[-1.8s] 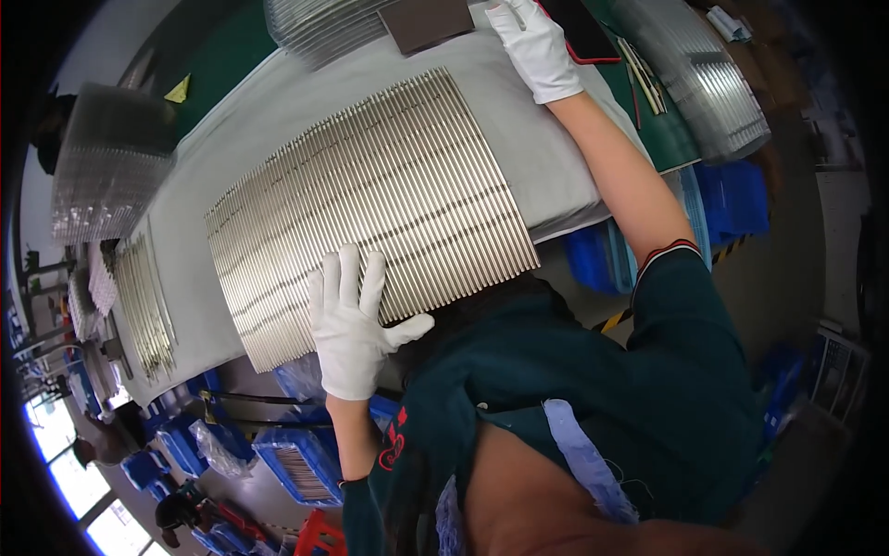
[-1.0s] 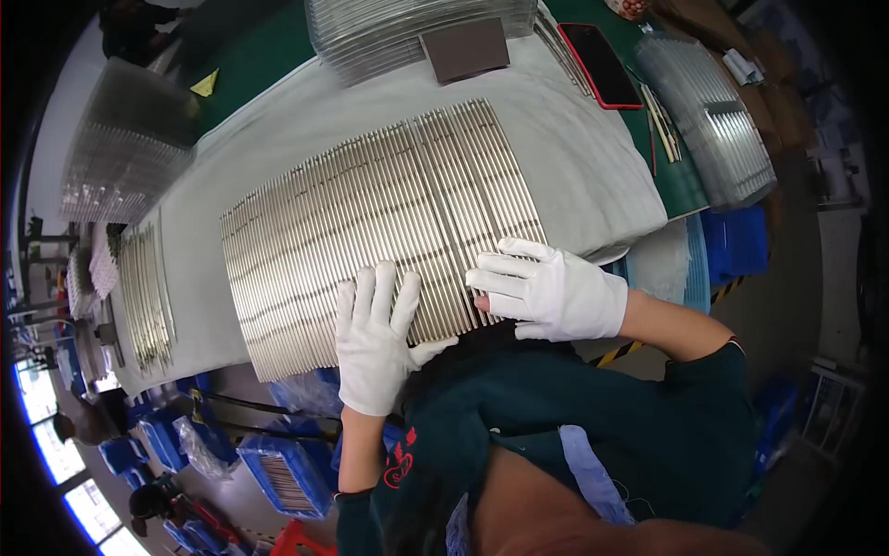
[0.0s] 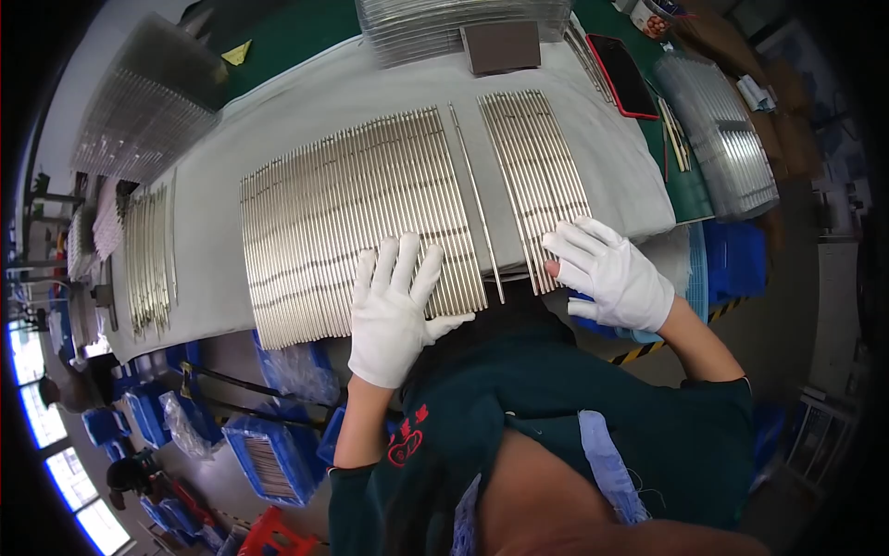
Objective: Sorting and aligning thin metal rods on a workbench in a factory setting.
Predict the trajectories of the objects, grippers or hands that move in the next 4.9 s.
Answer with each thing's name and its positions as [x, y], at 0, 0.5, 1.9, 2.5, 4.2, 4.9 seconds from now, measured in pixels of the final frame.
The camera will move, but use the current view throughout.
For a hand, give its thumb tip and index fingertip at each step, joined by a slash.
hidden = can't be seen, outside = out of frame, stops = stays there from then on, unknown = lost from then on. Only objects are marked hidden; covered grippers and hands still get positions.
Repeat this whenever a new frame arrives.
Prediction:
bunch of thin metal rods: [331, 234] [335, 226] [380, 218] [388, 213] [380, 240] [408, 222]
bunch of thin metal rods: [528, 192] [548, 183] [542, 186] [532, 184] [510, 197] [510, 197]
left hand: [460, 319]/[430, 248] [425, 318]/[383, 267] [315, 279]/[262, 256] [365, 244]/[331, 198] [301, 238]/[289, 200] [430, 282]/[453, 257]
right hand: [571, 308]/[547, 269] [460, 328]/[423, 283] [525, 306]/[507, 243] [520, 278]/[489, 217] [450, 225]/[422, 158] [478, 267]/[446, 230]

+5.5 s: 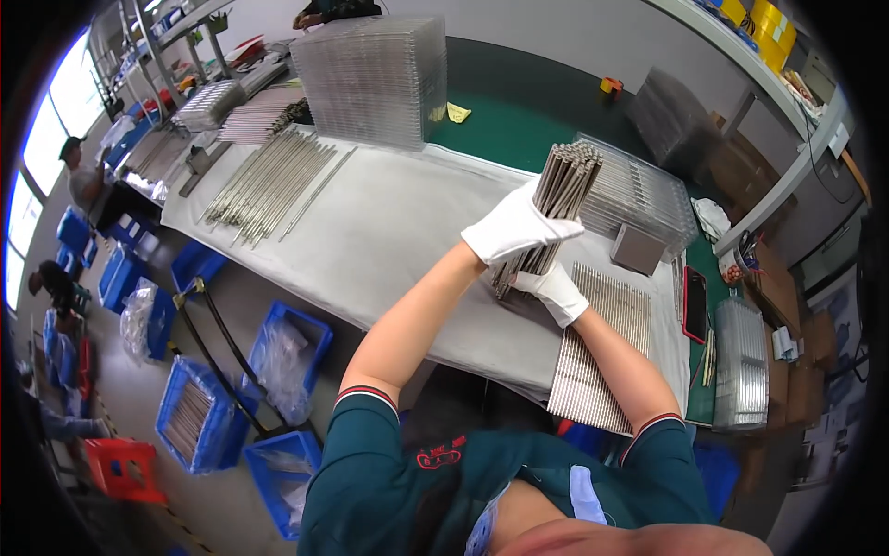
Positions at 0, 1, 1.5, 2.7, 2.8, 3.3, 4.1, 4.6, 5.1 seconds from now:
bunch of thin metal rods: [547, 217] [501, 282] [465, 291] [458, 287] stops
bunch of thin metal rods: [604, 347] [604, 347] [601, 353] [593, 378] [597, 380] [600, 373] [623, 231] [601, 279] [560, 315]
left hand: [581, 231]/[570, 198] [530, 265]/[499, 211] [501, 293]/[483, 241] [594, 310]/[601, 292] [572, 344]/[596, 325] [582, 421]/[615, 415] [650, 231]/[645, 221] [617, 296]/[615, 280] [582, 286]/[575, 296]
right hand: [502, 274]/[505, 254] [477, 307]/[467, 310] [565, 339]/[566, 293] [603, 323]/[611, 295] [623, 364]/[629, 327] [618, 408]/[627, 373] [572, 267]/[596, 235] [529, 330]/[538, 289] [565, 352]/[550, 350]

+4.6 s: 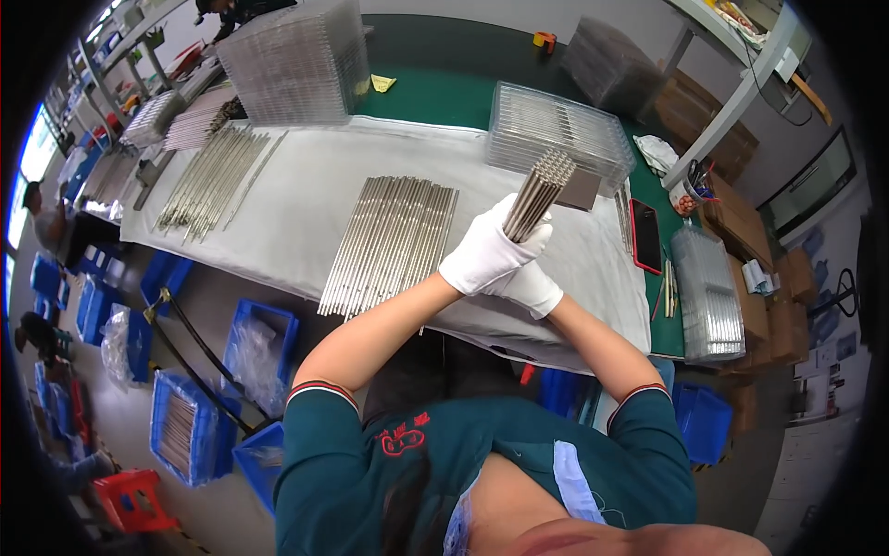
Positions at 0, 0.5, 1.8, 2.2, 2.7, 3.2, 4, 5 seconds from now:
bunch of thin metal rods: [389, 245] [389, 245] [397, 256] [401, 259] [389, 259] [383, 257] [389, 255] [419, 260]
bunch of thin metal rods: [528, 215] [494, 257] [489, 277] [509, 285] [510, 283] [542, 287] stops
left hand: [547, 230]/[543, 214] [516, 228]/[511, 239] [400, 236]/[393, 200] [395, 235]/[388, 201] [387, 241]/[383, 203] [337, 222]/[333, 194] [347, 225]/[336, 196] [393, 257]/[377, 228]
right hand: [470, 280]/[472, 238] [504, 294]/[487, 293] [449, 311]/[434, 260] [515, 317]/[499, 279] [449, 310]/[430, 265] [546, 328]/[535, 281] [438, 288]/[422, 247] [503, 321]/[491, 273]

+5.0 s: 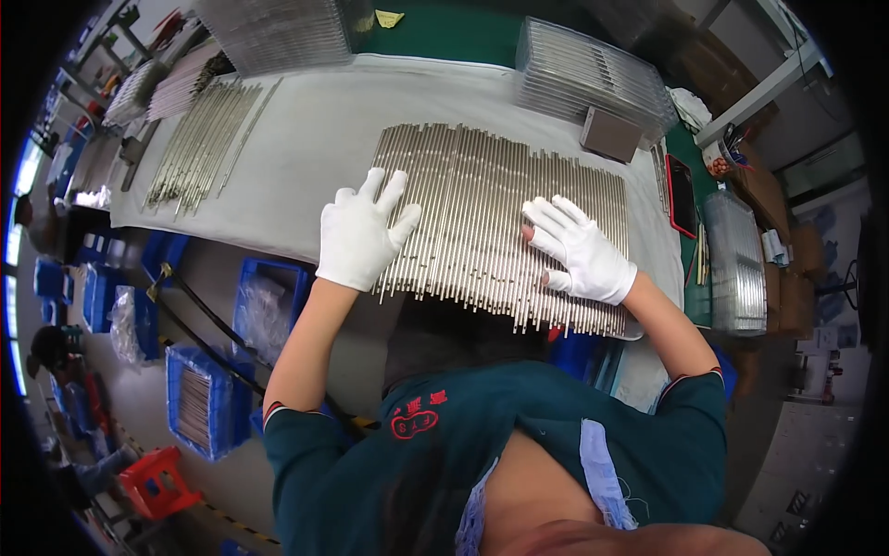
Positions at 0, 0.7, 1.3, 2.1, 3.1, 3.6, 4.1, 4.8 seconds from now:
bunch of thin metal rods: [442, 211] [423, 214] [428, 209] [435, 216] [446, 214] [446, 214] [446, 214] [433, 220]
left hand: [414, 210]/[393, 178] [402, 249]/[387, 205] [423, 308]/[417, 244] [472, 334]/[483, 272] [570, 363]/[597, 322] [602, 360]/[629, 329] [598, 354]/[621, 323] [392, 307]/[369, 244]
right hand: [536, 281]/[523, 227] [436, 246]/[411, 199] [417, 72]/[380, 85] [486, 75]/[449, 97] [556, 109]/[529, 126] [590, 131]/[570, 139] [596, 126]/[571, 136] [442, 100]/[417, 106]

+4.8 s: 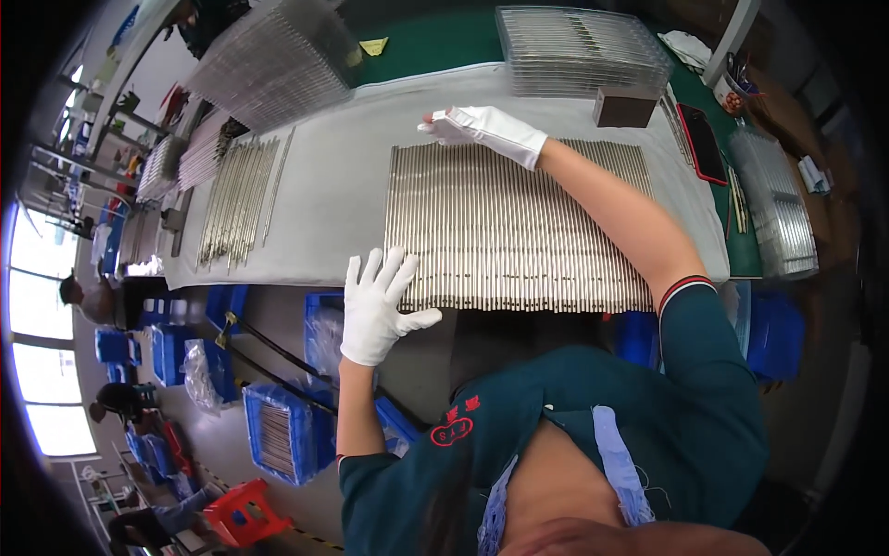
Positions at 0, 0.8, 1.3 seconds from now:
left hand: [442, 315]/[409, 260] [445, 318]/[410, 257] [557, 326]/[547, 256]
right hand: [440, 112]/[422, 122] [392, 144]/[388, 124] [625, 246]/[629, 199]

